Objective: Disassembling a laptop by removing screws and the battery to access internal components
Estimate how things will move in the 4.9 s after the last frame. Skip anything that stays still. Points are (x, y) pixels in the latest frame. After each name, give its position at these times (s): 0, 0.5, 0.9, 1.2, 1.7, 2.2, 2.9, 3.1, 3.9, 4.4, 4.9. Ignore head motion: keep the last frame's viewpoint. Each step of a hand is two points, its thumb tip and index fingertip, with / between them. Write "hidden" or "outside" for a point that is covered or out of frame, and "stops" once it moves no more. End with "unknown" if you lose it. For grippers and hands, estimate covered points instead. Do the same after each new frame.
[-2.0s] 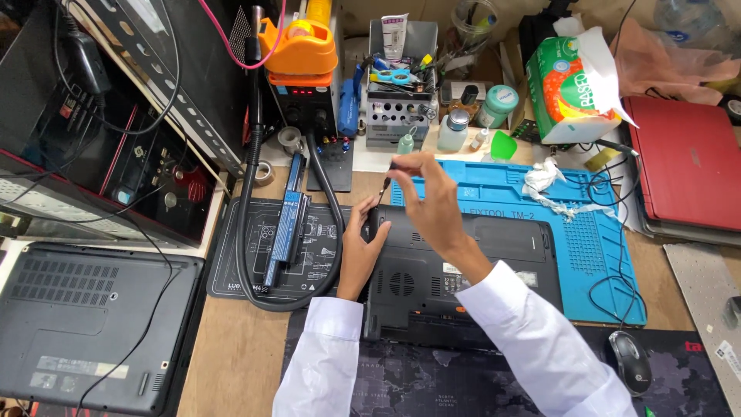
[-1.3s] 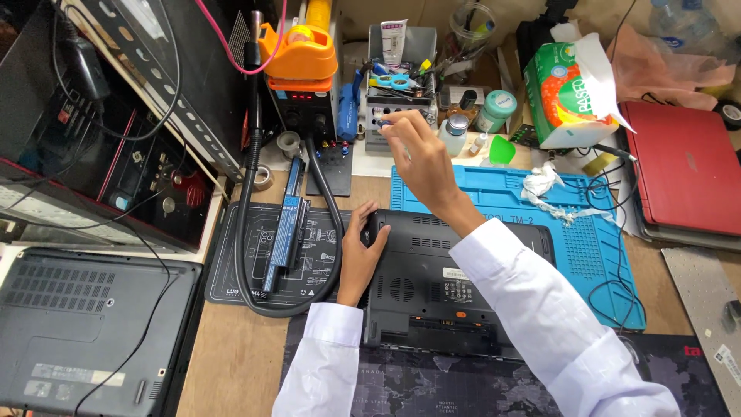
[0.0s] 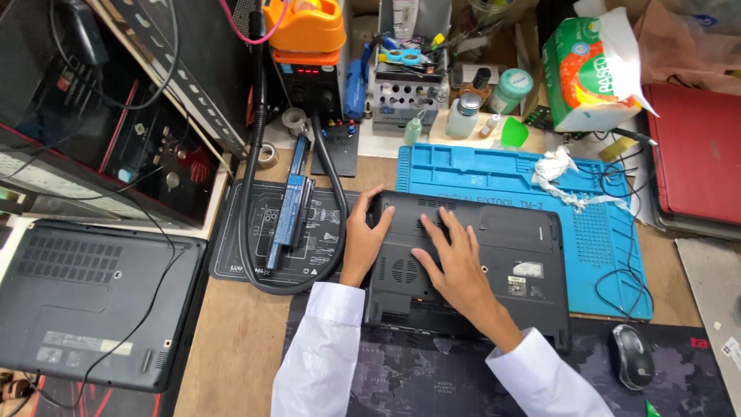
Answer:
long black laptop battery with blue label: (288, 207) (288, 207) (292, 188) (299, 187) (345, 192) (466, 323) (554, 278) (544, 274) (544, 225) (540, 226) (477, 255)
black and grey Acer laptop: (467, 270) (467, 270) (467, 270) (467, 270) (467, 270) (467, 270) (463, 269) (463, 268) (459, 242) (457, 237) (464, 232)
left hand: (391, 206)/(383, 185) (349, 198)/(354, 188) (308, 211)/(292, 190) (311, 200)/(294, 185) (337, 212)/(333, 191) (443, 283)/(465, 310) (400, 258)/(393, 238) (400, 251)/(392, 232) (399, 217)/(396, 202) (387, 225)/(385, 206) (391, 264)/(388, 238)
right hand: (415, 252)/(422, 218) (417, 255)/(423, 223) (417, 255)/(422, 224) (419, 253)/(423, 224) (430, 257)/(442, 221) (477, 324)/(479, 301) (535, 302)/(551, 297) (523, 297)/(541, 292) (519, 248)/(540, 253) (522, 254)/(549, 247) (492, 281)/(495, 237)

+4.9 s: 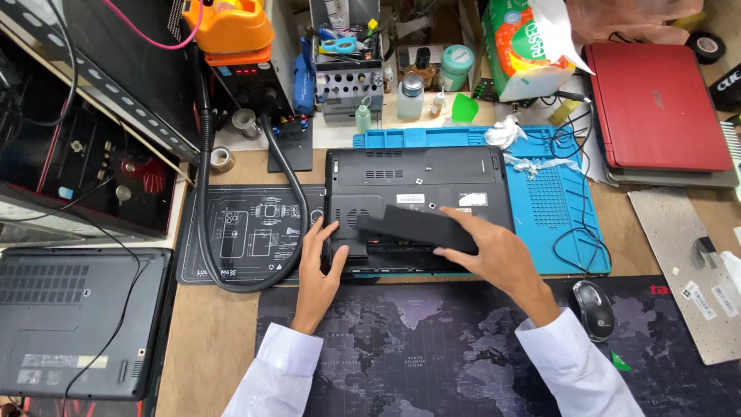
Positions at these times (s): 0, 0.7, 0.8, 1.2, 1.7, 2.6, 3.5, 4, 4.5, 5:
long black laptop battery with blue label: (423, 228) (398, 257) (398, 257) (401, 259) (403, 256) (414, 256) (416, 257) (413, 254) stops
left hand: (344, 247)/(339, 223) (371, 276)/(360, 254) (372, 274)/(360, 254) (372, 273)/(363, 260) (379, 277)/(366, 252) (413, 272)/(401, 238) (411, 269)/(401, 238) (412, 273)/(398, 240) (411, 272)/(396, 247) (341, 183)/(320, 176)
right hand: (444, 252)/(441, 209) (425, 271)/(423, 238) (429, 274)/(429, 240) (425, 276)/(431, 243) (419, 277)/(430, 239) (419, 272)/(430, 238) (424, 270)/(431, 241) (420, 271)/(430, 239) (420, 278)/(429, 245) (484, 194)/(505, 194)

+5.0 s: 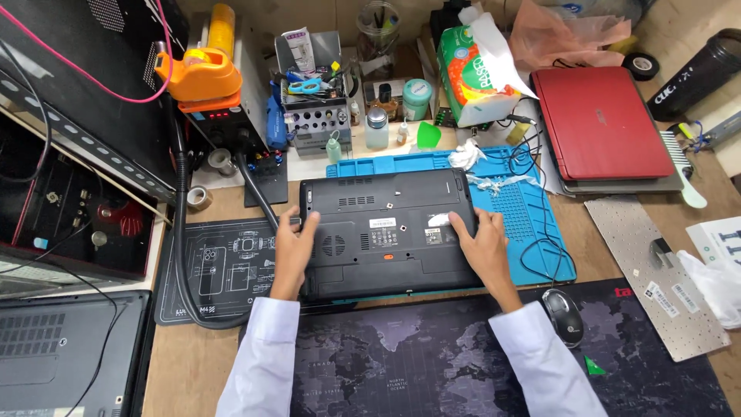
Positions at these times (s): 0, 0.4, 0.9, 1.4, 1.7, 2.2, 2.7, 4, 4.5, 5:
black and grey Acer laptop: (390, 234) (386, 233) (406, 202) (404, 204) (404, 204) (405, 225) (396, 249) (402, 229) stops
left hand: (315, 213)/(296, 207) (298, 216)/(298, 216) (292, 203)/(288, 179) (288, 184)/(297, 175) (298, 174)/(300, 162) (297, 233)/(272, 194) (305, 361)/(296, 300) (334, 277)/(316, 263) (461, 258)/(452, 236) (524, 285)/(519, 255)
right hand: (451, 214)/(472, 212) (470, 199)/(473, 206) (522, 199)/(521, 166) (558, 181)/(520, 173) (522, 177)/(516, 174) (509, 144)/(506, 150) (492, 118)/(490, 108) (527, 137)/(527, 150) (498, 192)/(517, 171) (589, 249)/(635, 225)

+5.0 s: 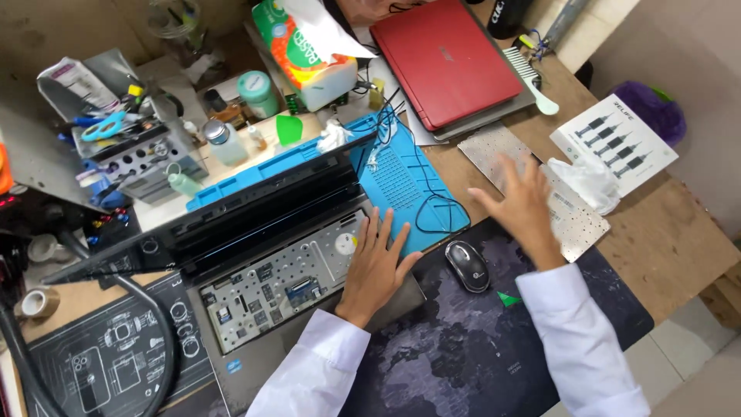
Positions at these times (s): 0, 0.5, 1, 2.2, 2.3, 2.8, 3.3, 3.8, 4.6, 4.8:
laptop keyboard with silver backing: (534, 192) (527, 202) (373, 292) (318, 339) (317, 340) (317, 339) (321, 338) (323, 339) (312, 341) (312, 340)
left hand: (422, 254)/(410, 225) (408, 247)/(400, 224) (261, 253)/(275, 236) (298, 295)/(305, 299) (297, 296)/(304, 299) (290, 285)/(294, 280) (291, 294)/(288, 289) (310, 327)/(305, 303) (285, 317)/(281, 307) (285, 317)/(280, 309)
right hand: (470, 193)/(501, 155) (479, 207)/(498, 166) (365, 343)/(328, 294) (318, 297)/(300, 302) (313, 292)/(299, 297) (311, 298)/(309, 292) (327, 289)/(317, 286) (326, 292)/(324, 293) (314, 290)/(319, 293) (314, 290)/(319, 293)

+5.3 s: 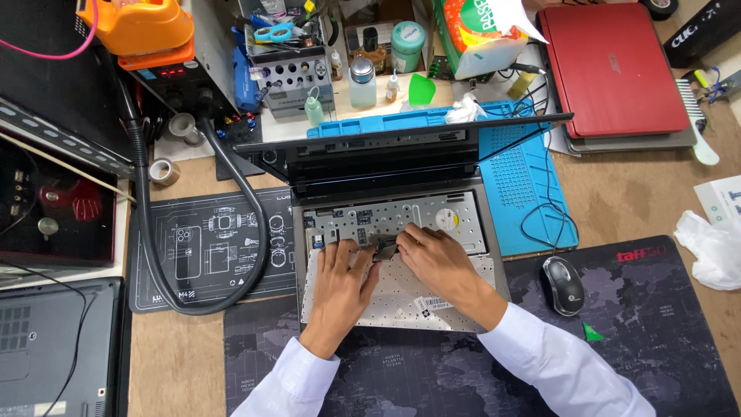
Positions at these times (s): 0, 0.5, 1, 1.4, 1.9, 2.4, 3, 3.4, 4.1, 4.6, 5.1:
laptop keyboard with silver backing: (397, 291) (398, 292) (398, 294) (398, 293) (399, 296) (397, 293) (387, 279) (386, 226) stops
left hand: (378, 264)/(372, 255) (394, 261)/(387, 254) (395, 265)/(390, 251) (394, 269)/(390, 250) (394, 267)/(389, 250) (388, 269)/(389, 248) (350, 305)/(347, 263) (308, 233)/(306, 228) (304, 220)/(305, 196) (330, 216)/(310, 205) (333, 225)/(311, 207)
right hand: (405, 247)/(406, 251) (404, 247)/(402, 247) (415, 264)/(407, 262) (412, 267)/(410, 255) (400, 264)/(400, 242) (394, 308)/(401, 253) (448, 307)/(422, 281) (437, 214)/(455, 191) (423, 204)/(435, 185) (417, 218)/(433, 191) (418, 222)/(429, 195)

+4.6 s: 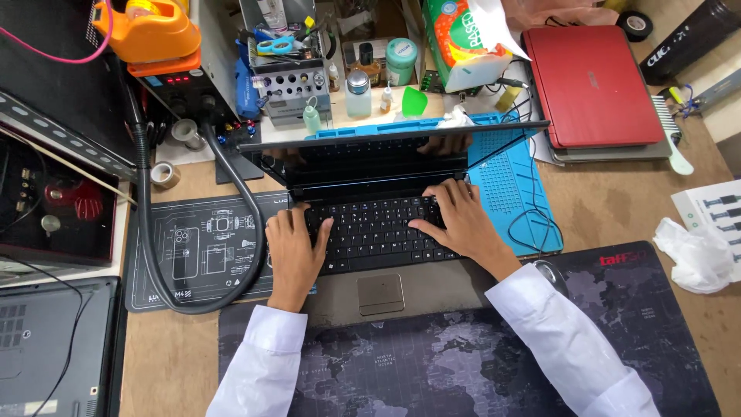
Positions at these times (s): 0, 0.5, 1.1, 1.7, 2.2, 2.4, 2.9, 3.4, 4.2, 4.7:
left hand: (328, 220)/(308, 208) (331, 228)/(310, 210) (328, 246)/(317, 223) (319, 243)/(318, 225) (334, 238)/(322, 224) (386, 241)/(383, 214) (391, 274)/(391, 233) (408, 233)/(396, 208) (373, 237)/(364, 214) (352, 237)/(347, 217)
right hand: (412, 222)/(427, 197) (412, 226)/(422, 201) (411, 231)/(423, 197) (414, 229)/(423, 199) (414, 241)/(423, 207) (412, 246)/(426, 210) (414, 246)/(436, 207) (415, 244)/(423, 209) (400, 238)/(390, 210) (391, 242)/(387, 220)

